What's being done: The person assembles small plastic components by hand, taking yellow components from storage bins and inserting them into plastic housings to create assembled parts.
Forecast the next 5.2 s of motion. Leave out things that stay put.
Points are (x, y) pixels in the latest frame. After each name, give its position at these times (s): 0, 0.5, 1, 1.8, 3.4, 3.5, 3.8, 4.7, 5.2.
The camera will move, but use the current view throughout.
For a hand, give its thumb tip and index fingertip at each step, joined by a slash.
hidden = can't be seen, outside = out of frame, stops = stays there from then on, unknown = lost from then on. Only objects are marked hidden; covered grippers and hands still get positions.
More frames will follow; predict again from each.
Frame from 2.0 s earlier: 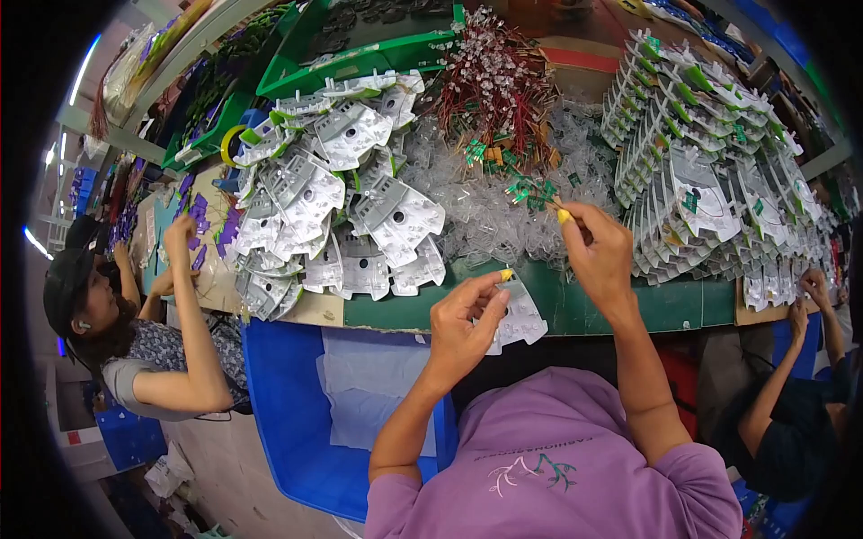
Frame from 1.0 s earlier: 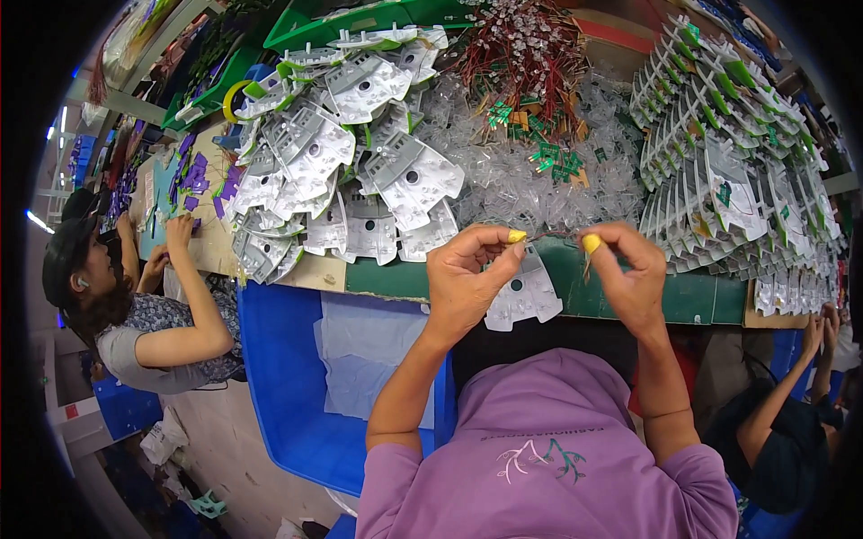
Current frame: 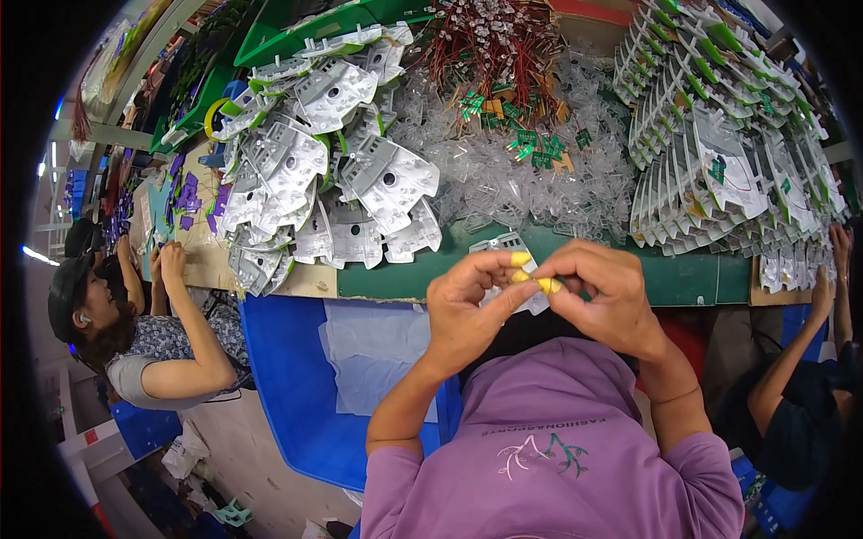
silver plastic housing: (510, 259) (510, 259) (493, 283) (529, 298) (551, 310) (550, 312) (541, 310) (751, 262) (825, 201)
LED with wires and circuit board: (535, 276) (562, 292) (513, 261) (544, 273) (570, 284) (570, 289) (554, 304) (712, 286) hidden
clear plastic insert: hidden hidden hidden (488, 252) (539, 254) (536, 255) (580, 238) (707, 190) hidden
left hand: (530, 291)/(519, 256) (523, 329)/(513, 304) (495, 280)/(492, 268) (478, 280)/(479, 272) (535, 288)/(554, 243) (533, 288)/(554, 244) (534, 287)/(548, 236) outside outside
right hand: (551, 289)/(541, 272) (572, 299)/(568, 289) (531, 283)/(521, 269) (569, 291)/(551, 276) (578, 299)/(571, 283) (580, 303)/(569, 289) (570, 314)/(561, 300) (766, 288)/(779, 276) (828, 222)/(831, 213)

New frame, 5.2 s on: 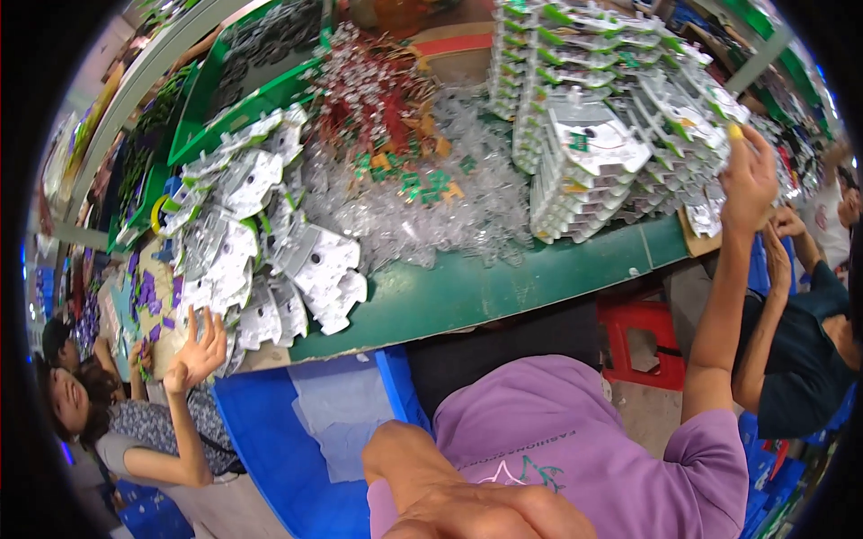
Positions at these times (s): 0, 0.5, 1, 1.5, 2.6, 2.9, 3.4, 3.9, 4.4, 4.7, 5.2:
silver plastic housing: (316, 257) (316, 257) (316, 257) (316, 257) (316, 257) (316, 257) (311, 261) (368, 294) (444, 311) (441, 316) (446, 318)
LED with wires and circuit board: hidden hidden (396, 171) (435, 197) (433, 290) (440, 298) (452, 279) (498, 274) (462, 296) stops
clear plastic insert: hidden hidden hidden hidden hidden hidden hidden hidden hidden (420, 247) (409, 308)
left hand: outside outside (389, 528)/(422, 512) (444, 347)/(462, 330) (421, 293)/(415, 277) (436, 303)/(424, 289) (365, 301)/(354, 277) (397, 331)/(397, 318) (464, 343)/(456, 327) (414, 277)/(420, 258) (408, 335)/(412, 312)
right hand: (730, 138)/(732, 129) (443, 224)/(439, 209) (407, 171)/(409, 162) (455, 177)/(451, 178) (453, 300)/(439, 283) (451, 298)/(440, 291) (457, 291)/(452, 285) (503, 281)/(499, 278) (474, 312)/(472, 308) (478, 315)/(468, 307) (486, 315)/(466, 303)

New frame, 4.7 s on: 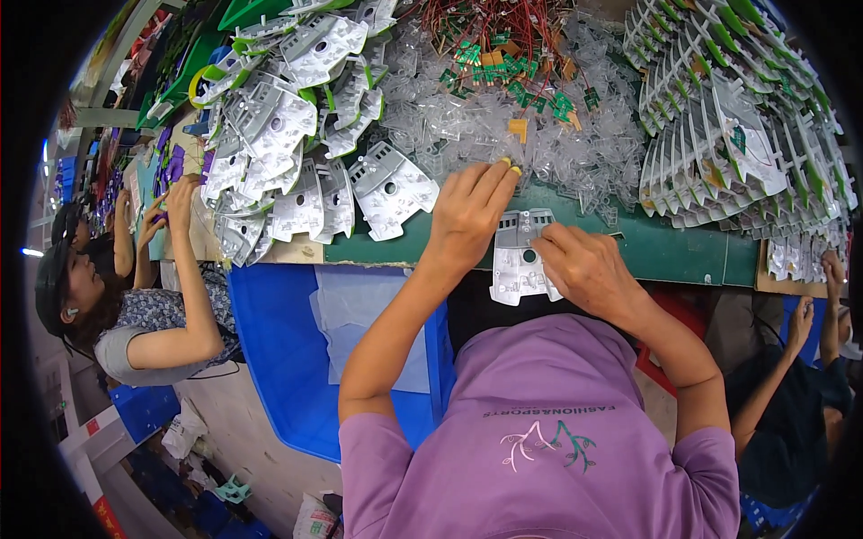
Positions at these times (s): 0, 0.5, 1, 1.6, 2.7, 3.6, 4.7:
silver plastic housing: (526, 255) (531, 259) (537, 261) (540, 263) (554, 267) (743, 271) (738, 267)
LED with wires and circuit board: (542, 237) (539, 240) (537, 243) (555, 264) (537, 283) (738, 281) hidden
clear plastic insert: (514, 166) (480, 230) (521, 226) (515, 227) (528, 227) hidden hidden
left hand: (496, 196)/(512, 178) (470, 259)/(483, 236) (508, 265)/(523, 244) (520, 256)/(524, 221) (523, 282)/(550, 247) outside (489, 188)/(491, 153)
right hand: (553, 262)/(547, 250) (562, 264)/(546, 245) (560, 258)/(546, 241) (564, 280)/(564, 253) (587, 280)/(587, 260) (731, 292)/(739, 280) (585, 193)/(582, 180)

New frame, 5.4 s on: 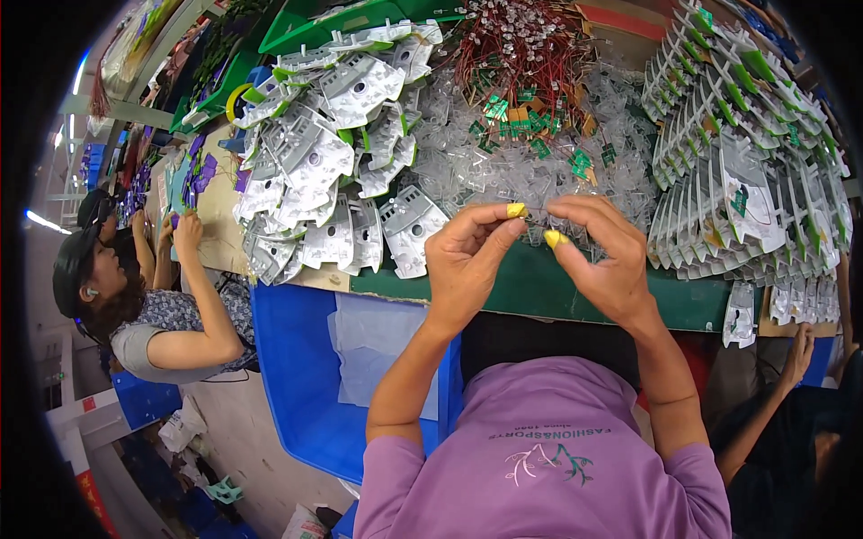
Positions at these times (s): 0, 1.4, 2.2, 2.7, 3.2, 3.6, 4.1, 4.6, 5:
silver plastic housing: (413, 229) (415, 223) (507, 297) (527, 316) (525, 311) (528, 315) stops
LED with wires and circuit board: (537, 222) (518, 75) (520, 278) (527, 285) (533, 292) (541, 300) (551, 309) (548, 358) (523, 327)
clear plastic insert: hidden hidden hidden (538, 224) (459, 270) (513, 282) (514, 278) (521, 273) (520, 271)
left hand: (517, 228)/(518, 210) (434, 261)/(433, 238) (516, 330)/(512, 316) (537, 243)/(537, 227) (461, 287)/(462, 271) (495, 313)/(509, 293) (517, 310)/(523, 290) (517, 310)/(541, 270) (515, 305)/(533, 260)
right hand: (561, 239)/(556, 208) (535, 72)/(510, 70) (534, 304)/(529, 292) (553, 314)/(543, 302) (557, 314)/(545, 297) (561, 310)/(542, 294) (558, 311)/(558, 293) (562, 341)/(551, 324) (559, 343)/(547, 329)

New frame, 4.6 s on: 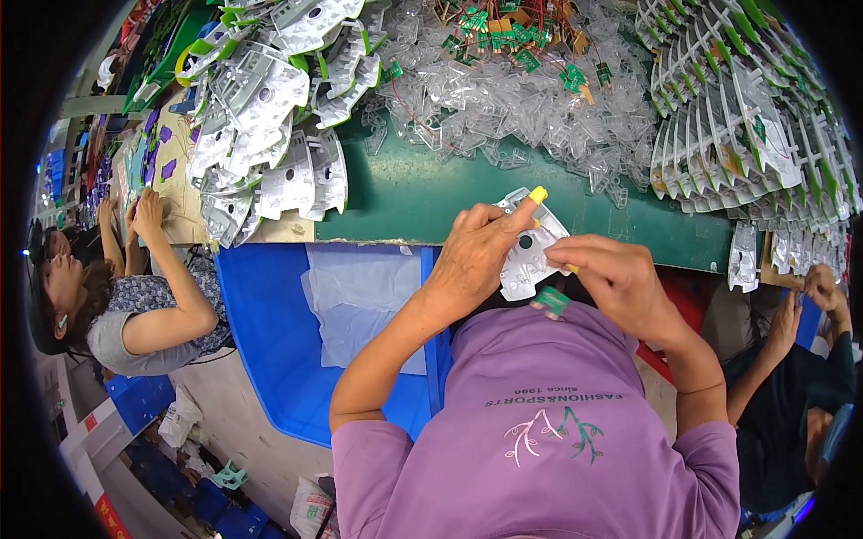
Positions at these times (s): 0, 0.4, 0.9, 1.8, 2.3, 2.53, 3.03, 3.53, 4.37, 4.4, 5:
silver plastic housing: (531, 247) (531, 247) (621, 265) (754, 264) stops
silver plastic housing: hidden hidden hidden (254, 94) (254, 94) (254, 94) (254, 94) (254, 94) (486, 195) (493, 214) (493, 234)
LED with wires and circuit board: (550, 299) (518, 264) (605, 286) hidden hidden hidden hidden hidden hidden hidden hidden
LED with wires and circuit board: hidden hidden hidden hidden hidden (539, 208) (542, 221) (526, 194) (581, 198) (576, 202) (500, 216)
clear plastic insert: (512, 202) (511, 201) (597, 231) hidden hidden hidden hidden hidden hidden hidden hidden
left hand: (508, 246)/(537, 197) (507, 240)/(527, 186) (496, 228)/(512, 199) (523, 254)/(531, 239) (439, 256)/(435, 242) (490, 227)/(487, 205) (528, 229)/(524, 212) (517, 202)/(524, 174) (434, 210)/(450, 182) (456, 242)/(473, 217) (453, 248)/(475, 232)
right hand: (565, 279)/(552, 259) (560, 282)/(547, 265) (660, 288)/(667, 278) (573, 214)/(569, 190) (501, 177)/(491, 162) (559, 216)/(554, 198) (557, 230)/(555, 223) (528, 210)/(523, 200) (587, 209)/(584, 199) (585, 213)/(583, 202) (523, 240)/(514, 227)

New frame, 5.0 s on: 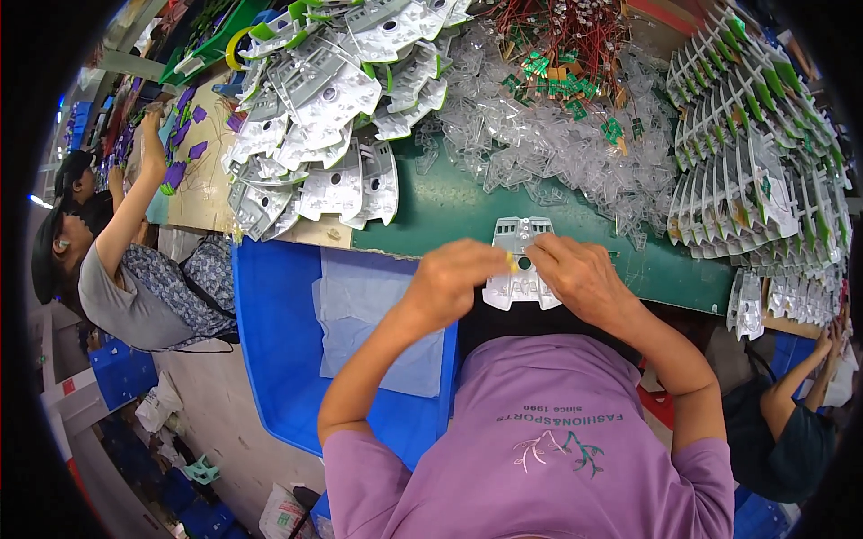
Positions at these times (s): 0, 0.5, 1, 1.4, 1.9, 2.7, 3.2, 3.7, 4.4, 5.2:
silver plastic housing: (522, 263) (545, 265) (547, 266) (548, 268) (554, 270) (555, 274) (567, 275) (733, 315) (761, 309) (761, 309)
LED with wires and circuit board: (530, 247) (554, 247) (552, 250) (559, 251) (566, 252) (561, 305) (560, 282) (734, 327) (765, 319) hidden
clear plastic insert: hidden (485, 179) (478, 217) (516, 232) (540, 234) (543, 231) (563, 236) (737, 279) hidden hidden
left hand: (483, 272)/(506, 259) (478, 206)/(485, 181) (470, 221)/(474, 210) (497, 260)/(508, 244) (529, 272)/(544, 251) (525, 269)/(567, 231) (539, 256)/(567, 217) (551, 250)/(564, 228) stops
right hand: (548, 271)/(542, 259) (574, 272)/(562, 253) (576, 272)/(561, 252) (575, 270)/(560, 253) (573, 264)/(569, 250) (588, 296)/(577, 280) (600, 294)/(603, 274) (746, 347)/(751, 339) (690, 309)/(697, 300) (636, 199)/(634, 184)

